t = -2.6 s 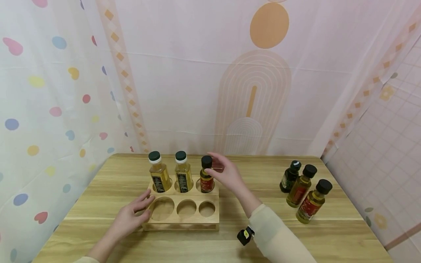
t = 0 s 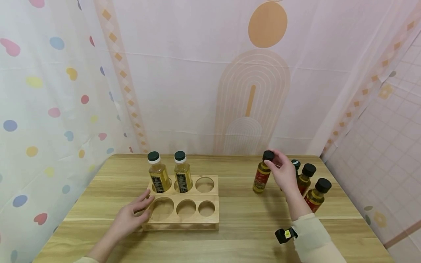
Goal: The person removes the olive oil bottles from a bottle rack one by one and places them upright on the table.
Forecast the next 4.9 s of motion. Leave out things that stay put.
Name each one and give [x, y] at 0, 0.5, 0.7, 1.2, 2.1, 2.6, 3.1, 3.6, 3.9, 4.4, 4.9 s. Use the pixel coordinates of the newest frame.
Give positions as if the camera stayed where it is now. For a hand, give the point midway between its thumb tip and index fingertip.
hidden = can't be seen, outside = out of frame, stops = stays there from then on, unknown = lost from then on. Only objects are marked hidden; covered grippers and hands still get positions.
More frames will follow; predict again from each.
olive oil bottle with red label and black cap: [263, 173] [269, 172] [270, 172] stops
right hand: [256, 155] [262, 154] [264, 154] [266, 153] [268, 154] [269, 158] [266, 166] [252, 171] [240, 173] [221, 177] [198, 177]

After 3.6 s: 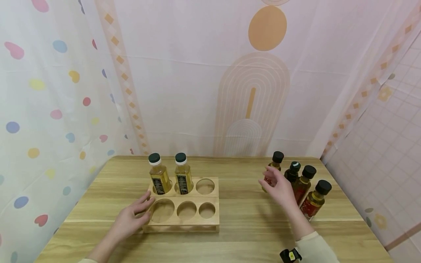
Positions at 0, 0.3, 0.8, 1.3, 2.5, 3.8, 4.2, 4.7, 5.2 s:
clear olive oil bottle with dark green cap: [184, 177] [184, 177] [184, 177] [184, 177] [184, 177] [184, 178] [185, 173] [195, 171] [218, 175]
right hand: [252, 173] [241, 175] [222, 179] [198, 179] [174, 162] [172, 160] [175, 154] [186, 152] [210, 155]

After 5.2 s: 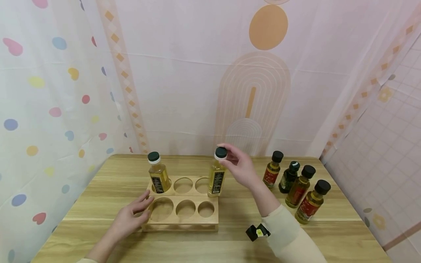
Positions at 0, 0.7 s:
clear olive oil bottle with dark green cap: [217, 175] [246, 185]
right hand: [209, 154] [238, 164]

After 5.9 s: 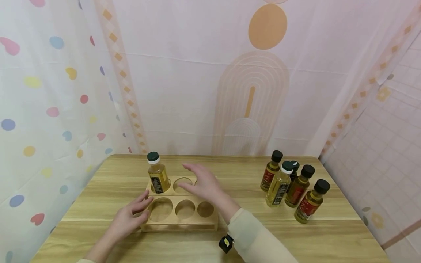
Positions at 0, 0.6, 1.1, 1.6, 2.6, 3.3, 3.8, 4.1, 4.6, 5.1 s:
clear olive oil bottle with dark green cap: [158, 175] [158, 175] [158, 175] [158, 175] [157, 176] [157, 175] [166, 171] [176, 174] [198, 179] [229, 182]
right hand: [171, 172] [156, 170] [150, 163] [144, 158] [142, 158] [142, 158] [153, 151] [165, 154] [187, 160] [218, 162]

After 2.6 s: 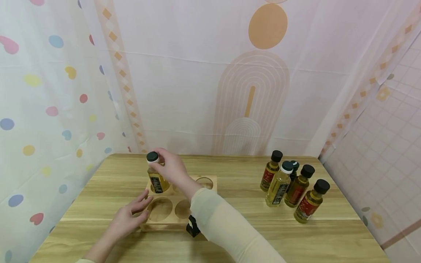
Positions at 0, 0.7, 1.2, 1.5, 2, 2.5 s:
clear olive oil bottle with dark green cap: [157, 175] [156, 174] [165, 171] [176, 174] [197, 179] [228, 182]
right hand: [142, 158] [141, 157] [153, 151] [165, 154] [186, 159] [217, 162]

